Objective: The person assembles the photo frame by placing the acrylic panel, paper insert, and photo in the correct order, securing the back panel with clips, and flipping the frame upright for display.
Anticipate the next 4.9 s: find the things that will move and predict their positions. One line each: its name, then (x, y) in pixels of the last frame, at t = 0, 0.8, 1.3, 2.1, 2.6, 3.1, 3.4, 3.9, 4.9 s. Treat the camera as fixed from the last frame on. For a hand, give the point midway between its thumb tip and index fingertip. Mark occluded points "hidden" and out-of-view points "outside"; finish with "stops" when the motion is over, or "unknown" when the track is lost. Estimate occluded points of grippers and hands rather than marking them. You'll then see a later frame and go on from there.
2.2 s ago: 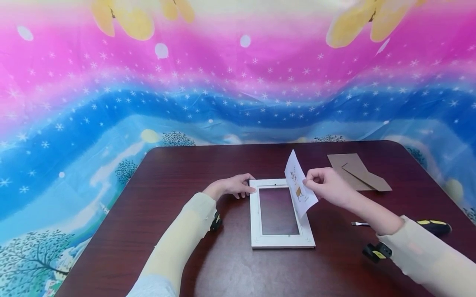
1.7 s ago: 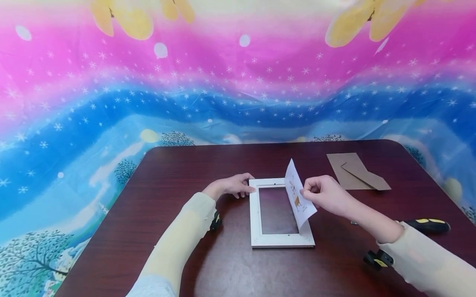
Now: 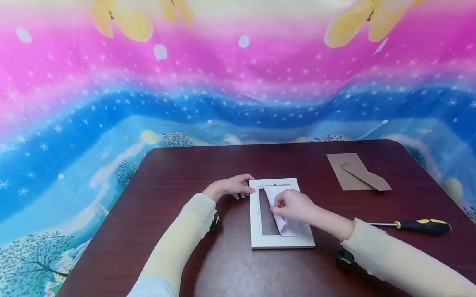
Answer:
right hand: (279, 212) (272, 218) stops

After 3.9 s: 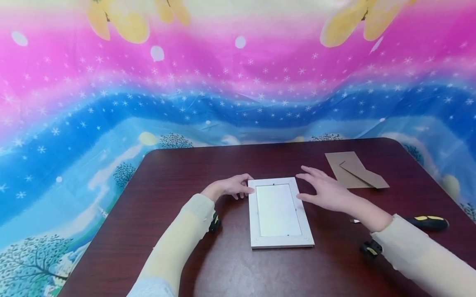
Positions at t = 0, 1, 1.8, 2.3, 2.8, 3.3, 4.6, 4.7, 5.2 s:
brown cardboard back panel with stand: (350, 170) (350, 170) (350, 170) (350, 170) (350, 170) (350, 170) (336, 161) (332, 162) (317, 169)
right hand: (300, 186) (344, 158) (354, 161) (352, 166) (354, 168) (354, 168) (338, 158) (335, 159) (320, 166)

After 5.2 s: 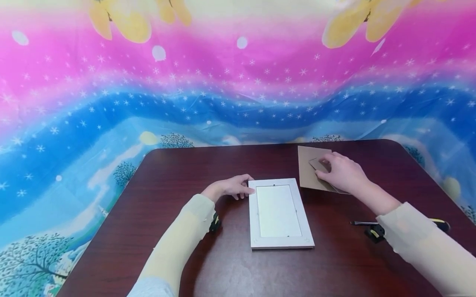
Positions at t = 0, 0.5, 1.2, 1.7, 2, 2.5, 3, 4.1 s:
brown cardboard back panel with stand: (318, 170) (306, 178) (294, 190) (283, 204) (279, 209) stops
right hand: (321, 168) (310, 177) (297, 190) (287, 204) (282, 209) stops

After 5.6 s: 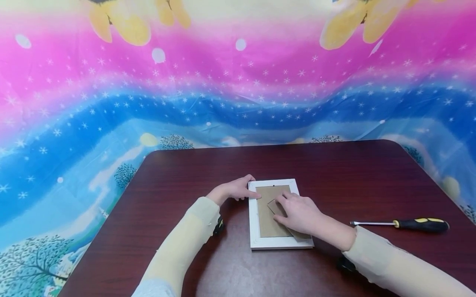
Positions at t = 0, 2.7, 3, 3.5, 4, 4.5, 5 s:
black and yellow screwdriver: (398, 224) hidden (377, 207) (355, 205) (346, 207) (343, 215) (341, 225)

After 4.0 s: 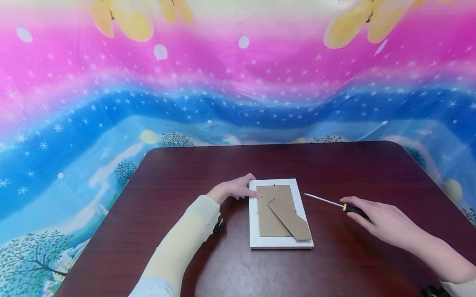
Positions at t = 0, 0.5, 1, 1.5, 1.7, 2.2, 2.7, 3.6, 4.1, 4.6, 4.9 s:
black and yellow screwdriver: (347, 208) (343, 216) (341, 225) (341, 225) (341, 224) (341, 222) (340, 222) (338, 221) (336, 220) (333, 212) (329, 198)
right hand: (347, 210) (341, 219) (337, 225) (336, 226) (337, 226) (336, 224) (335, 223) (334, 224) (334, 222) (330, 214) (326, 200)

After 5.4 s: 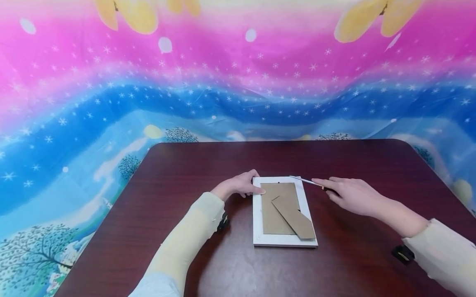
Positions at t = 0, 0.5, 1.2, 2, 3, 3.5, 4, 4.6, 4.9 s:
black and yellow screwdriver: (325, 187) (315, 187) (313, 188) (314, 191) (314, 193) (314, 190) (311, 194) (297, 208) (297, 207)
right hand: (323, 188) (313, 187) (311, 190) (311, 193) (311, 195) (311, 191) (308, 195) (295, 211) (294, 212)

